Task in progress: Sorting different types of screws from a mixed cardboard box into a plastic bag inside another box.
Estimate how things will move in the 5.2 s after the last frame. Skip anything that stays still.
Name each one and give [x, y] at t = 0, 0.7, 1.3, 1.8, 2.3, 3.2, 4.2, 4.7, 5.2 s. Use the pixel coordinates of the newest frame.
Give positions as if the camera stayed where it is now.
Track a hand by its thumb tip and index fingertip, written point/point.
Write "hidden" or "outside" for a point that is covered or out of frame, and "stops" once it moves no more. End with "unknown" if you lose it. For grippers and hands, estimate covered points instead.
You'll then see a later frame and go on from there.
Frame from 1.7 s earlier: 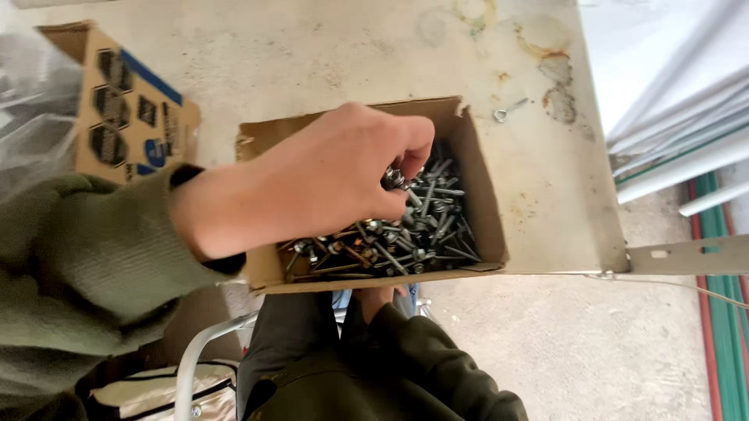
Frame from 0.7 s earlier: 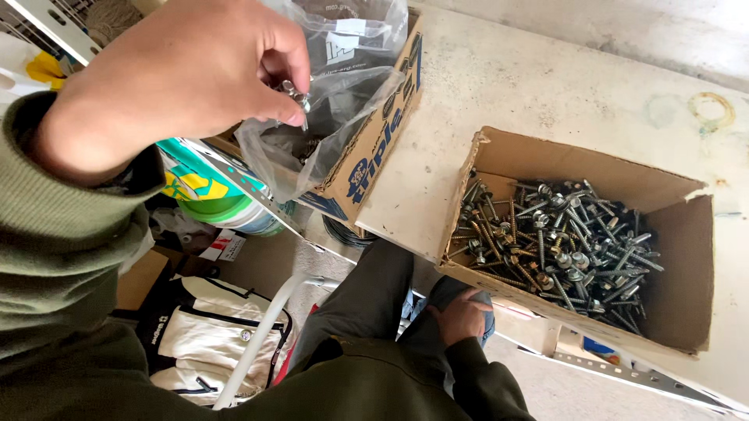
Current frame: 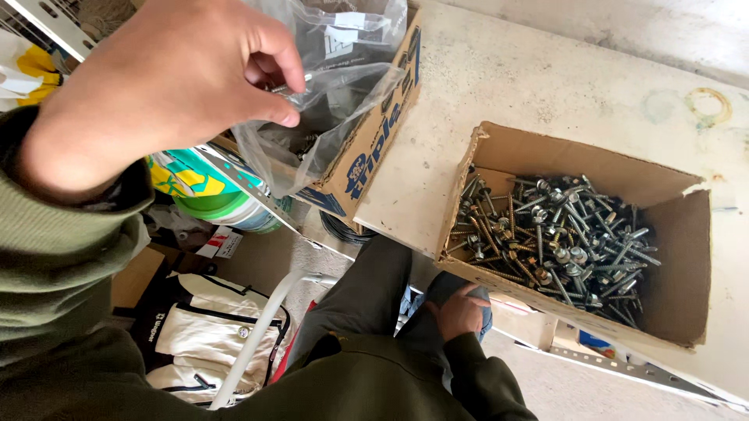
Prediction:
small bunch of silver screws: hidden hidden hidden hidden [670, 270] [599, 179] [275, 80] [276, 101] [292, 112]
left hand: [297, 117]/[297, 98] [595, 284]/[610, 289] [619, 251]/[640, 262] [613, 262]/[633, 267] [664, 265]/[668, 269] [606, 191]/[608, 196] [276, 94]/[293, 88] [295, 109]/[295, 107] [297, 102]/[299, 77]
right hand: [425, 303]/[478, 283] [438, 303]/[449, 311] [435, 305]/[463, 299] [437, 304]/[474, 300] [438, 307]/[474, 304] [427, 301]/[472, 285] [427, 300]/[479, 280] stops

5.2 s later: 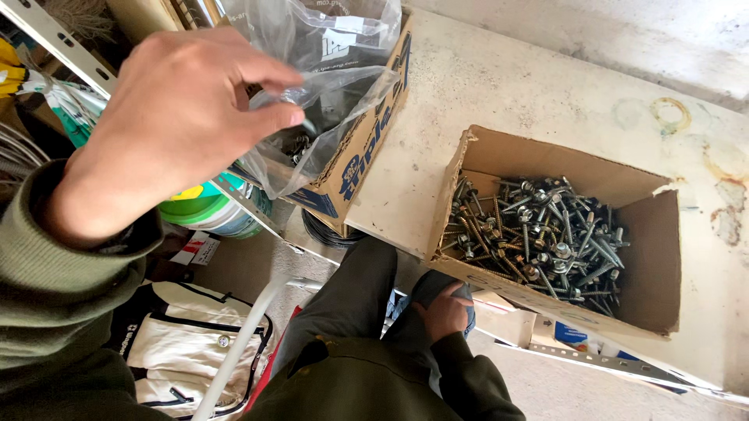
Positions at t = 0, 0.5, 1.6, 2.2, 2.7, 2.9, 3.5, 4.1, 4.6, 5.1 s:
small bunch of silver screws: hidden hidden hidden [574, 204] [603, 197] [604, 192] [523, 129] [320, 82] [301, 98] [297, 100]
left hand: [300, 105]/[302, 80] [355, 370]/[367, 357] [394, 273]/[381, 259] [396, 271]/[374, 255] [396, 269]/[374, 241] [393, 270]/[373, 239] [393, 269]/[373, 240] [392, 276]/[373, 242] [394, 278]/[373, 249] [394, 276]/[374, 250]
right hand: [413, 305]/[463, 281] [448, 344]/[448, 317] [549, 229]/[558, 180] [563, 214]/[568, 207] [591, 205]/[591, 200] [598, 206]/[590, 195] [511, 146]/[518, 118] [328, 87]/[320, 80] [314, 114]/[291, 91] [294, 111]/[286, 90]

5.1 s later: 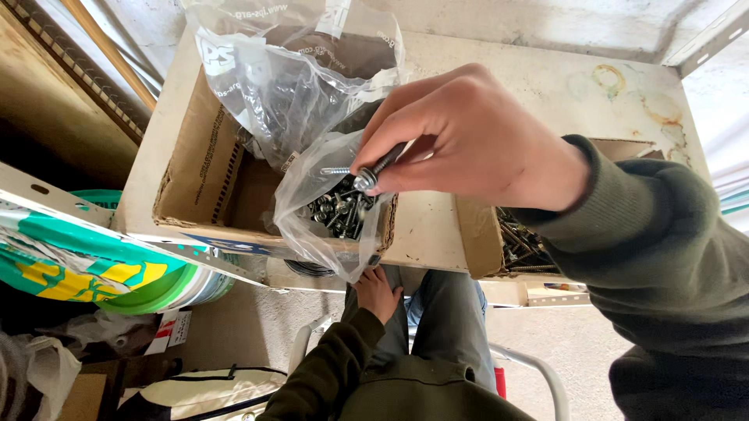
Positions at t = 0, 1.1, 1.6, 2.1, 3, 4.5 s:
right hand: [367, 186]/[354, 166] [369, 180]/[359, 170] [588, 167]/[579, 156] [570, 184]/[574, 172] [573, 194]/[593, 184] [546, 155]/[554, 126]

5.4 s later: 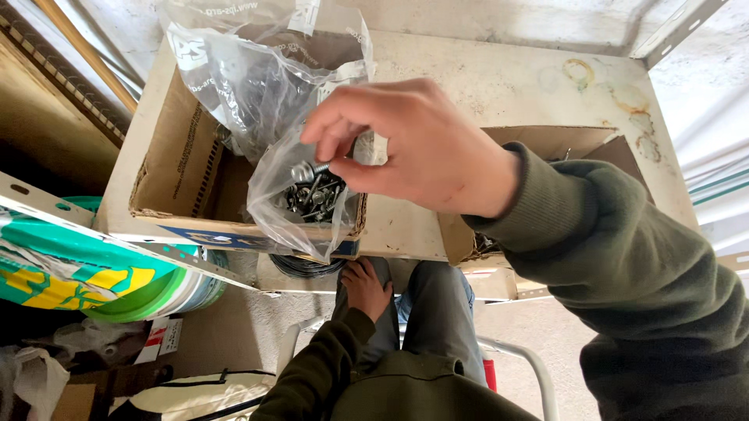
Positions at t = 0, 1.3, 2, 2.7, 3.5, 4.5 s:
silver hex-head screw: hidden hidden hidden [562, 144] [319, 167] hidden
left hand: [391, 281]/[360, 256] [391, 281]/[361, 257] [393, 282]/[361, 258] [390, 283]/[361, 262] [391, 284]/[360, 259] [494, 385]/[495, 357]
right hand: [335, 159]/[310, 143] [573, 154]/[575, 146] [576, 180]/[580, 183] [575, 164]/[576, 154] [328, 162]/[329, 159] [464, 296]/[478, 278]

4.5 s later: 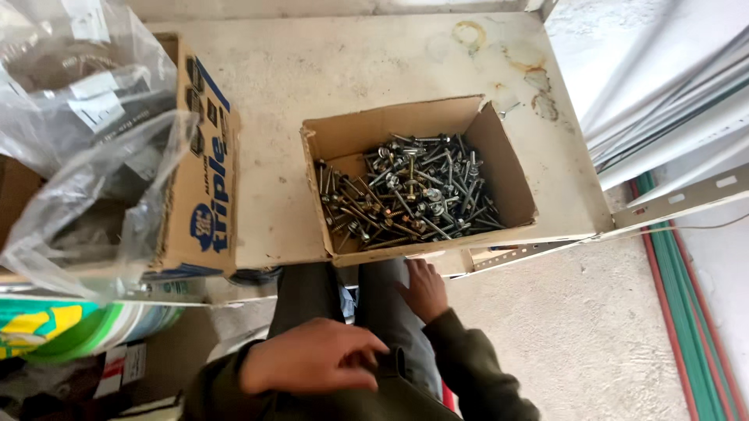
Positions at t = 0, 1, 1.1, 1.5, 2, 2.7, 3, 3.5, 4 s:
small bunch of silver screws: hidden hidden hidden hidden hidden hidden [450, 151] [436, 142] [437, 147]
left hand: [375, 386]/[386, 353] [425, 139]/[425, 151] [420, 140]/[425, 154] [445, 138]/[445, 143] [433, 152]/[422, 153] [440, 148]/[437, 155] [450, 148]/[455, 145] [435, 151]/[436, 142] [444, 137]/[447, 125]
right hand: [394, 284]/[406, 263] [390, 306]/[402, 274] [391, 305]/[402, 274] [387, 307]/[401, 275] stops

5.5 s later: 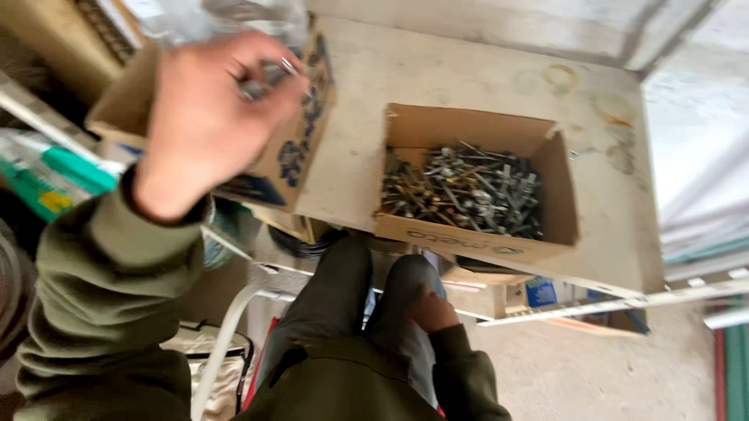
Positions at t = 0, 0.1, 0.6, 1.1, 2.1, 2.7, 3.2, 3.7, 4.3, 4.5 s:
small bunch of silver screws: [264, 78] [201, 60] [173, 64] [210, 51] hidden hidden hidden hidden hidden hidden
left hand: [302, 74]/[301, 76] [228, 48]/[224, 57] [201, 54]/[187, 55] [224, 53]/[244, 49] [228, 78]/[232, 51] [422, 153]/[427, 141] [493, 168]/[490, 181] [490, 172]/[490, 179] [496, 188]/[505, 189] [494, 189]/[494, 186]

